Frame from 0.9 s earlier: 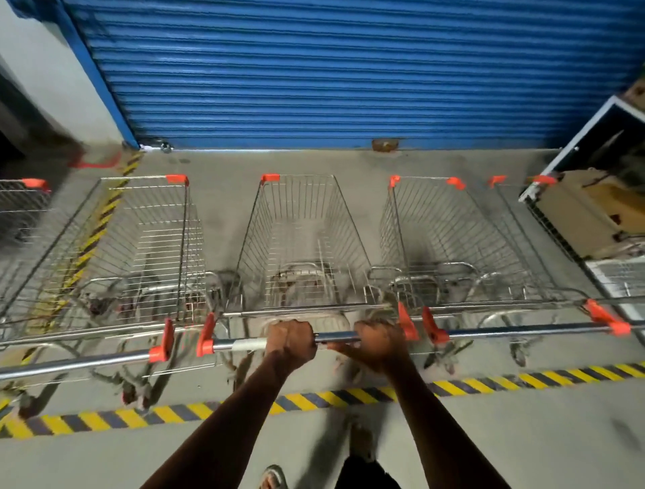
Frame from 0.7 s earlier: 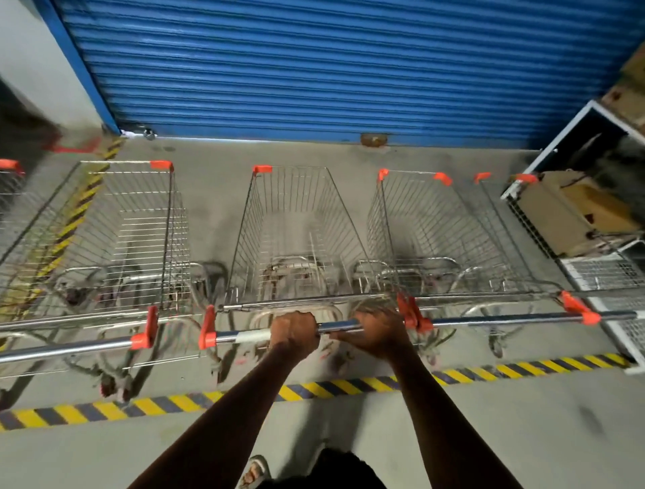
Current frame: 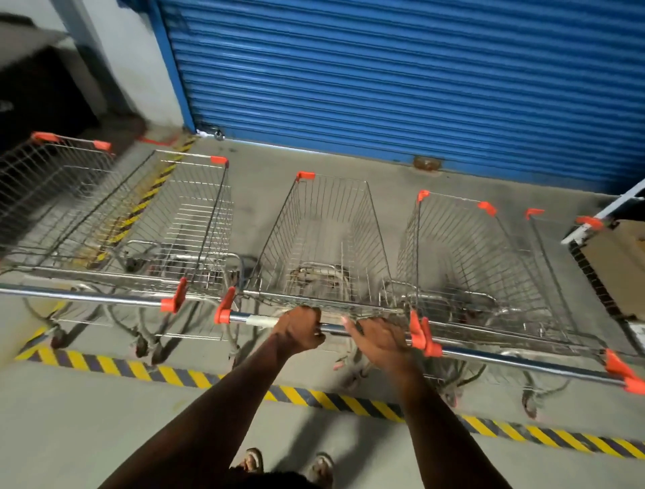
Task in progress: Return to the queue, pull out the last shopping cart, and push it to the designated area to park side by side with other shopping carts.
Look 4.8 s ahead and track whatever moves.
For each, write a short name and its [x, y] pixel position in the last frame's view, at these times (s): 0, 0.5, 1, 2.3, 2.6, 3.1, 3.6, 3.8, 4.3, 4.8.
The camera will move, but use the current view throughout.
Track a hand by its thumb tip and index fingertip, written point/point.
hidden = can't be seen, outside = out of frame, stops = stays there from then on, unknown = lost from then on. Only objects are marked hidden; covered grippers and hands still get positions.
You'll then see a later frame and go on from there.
wire shopping cart with one orange front corner and labeled handle: [322, 262] [338, 263] stops
wire shopping cart with one orange front corner and plain handle: [159, 237] [159, 237] [153, 236] [177, 238] stops
wire shopping cart with two orange front corners: [42, 207] [42, 207] [42, 207] [42, 207] [42, 207] [42, 207] [42, 207] [39, 212] [56, 220] [60, 230]
left hand: [323, 333]/[315, 324] [254, 326]/[248, 304] [124, 321]/[124, 291] [120, 302]/[121, 287] [116, 303]/[119, 291] [58, 300]/[59, 280] outside outside outside outside
right hand: [341, 318]/[360, 335] [247, 298]/[257, 303] [130, 320]/[134, 301] [113, 301]/[146, 297] [105, 302]/[144, 297] [62, 276]/[89, 281] outside outside outside outside

